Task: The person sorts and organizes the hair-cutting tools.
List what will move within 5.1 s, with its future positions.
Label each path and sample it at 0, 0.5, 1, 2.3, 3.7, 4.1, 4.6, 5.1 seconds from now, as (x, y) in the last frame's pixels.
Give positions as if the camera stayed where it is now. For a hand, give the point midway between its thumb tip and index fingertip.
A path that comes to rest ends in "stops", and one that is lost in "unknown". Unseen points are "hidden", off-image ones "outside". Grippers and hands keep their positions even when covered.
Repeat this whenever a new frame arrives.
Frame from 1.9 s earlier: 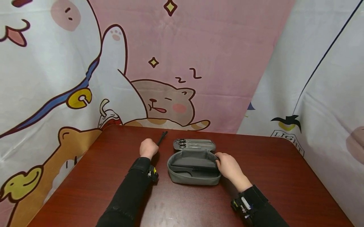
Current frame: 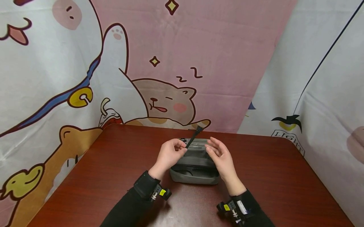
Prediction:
black hair clip: (193, 137) (202, 142) (204, 144) (206, 147) (210, 148) (210, 147) (210, 147) (207, 148)
left hand: (188, 149) (196, 154) (198, 157) (195, 150) (177, 152) (176, 154) (176, 157) (175, 157)

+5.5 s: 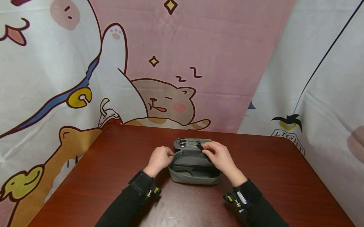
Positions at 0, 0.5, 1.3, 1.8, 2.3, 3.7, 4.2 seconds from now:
black hair clip: (204, 151) (197, 154) (197, 159) (201, 164) stops
left hand: (175, 158) (175, 158) (175, 158) (175, 157) (175, 157) (173, 139) (176, 142)
right hand: (204, 150) (199, 156) (199, 159) (198, 159) (201, 156) (218, 141) (218, 142)

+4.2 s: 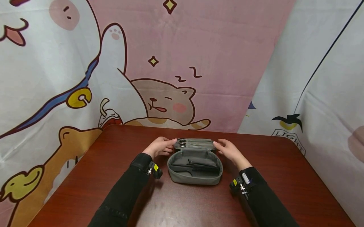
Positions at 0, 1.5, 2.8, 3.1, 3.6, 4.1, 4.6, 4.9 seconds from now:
left hand: (175, 142) (177, 142) (177, 128) (178, 130) (177, 134) (176, 136) (176, 145) (176, 153)
right hand: (218, 142) (217, 143) (221, 134) (221, 135) (221, 138) (221, 140) (220, 147) (219, 155)

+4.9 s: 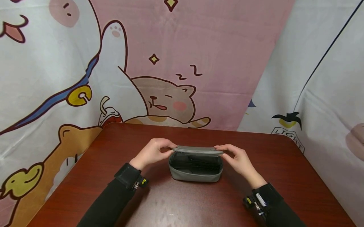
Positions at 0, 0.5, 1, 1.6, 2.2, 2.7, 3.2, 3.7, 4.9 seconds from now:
left hand: (176, 151) (174, 160) (174, 165) (175, 168) (176, 169) (177, 171) (188, 170) (186, 172) (182, 162)
right hand: (220, 152) (221, 162) (220, 168) (220, 169) (220, 172) (219, 170) (213, 153) (207, 152) (209, 156)

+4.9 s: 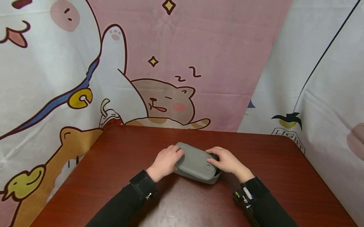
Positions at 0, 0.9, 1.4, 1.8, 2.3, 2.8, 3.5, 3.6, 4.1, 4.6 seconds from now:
right hand: (209, 157) (211, 158) (213, 153) (216, 156) (214, 160) (214, 161) (217, 162) (217, 161) (220, 160) (223, 163)

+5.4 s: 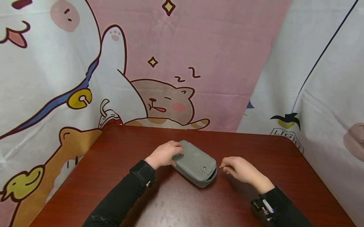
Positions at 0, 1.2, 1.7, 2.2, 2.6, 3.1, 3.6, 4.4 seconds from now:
left hand: (181, 161) (181, 162) (181, 162) (181, 162) (181, 162) (181, 162) (181, 162) (189, 160)
right hand: (225, 171) (222, 178) (220, 181) (218, 183) (216, 185) stops

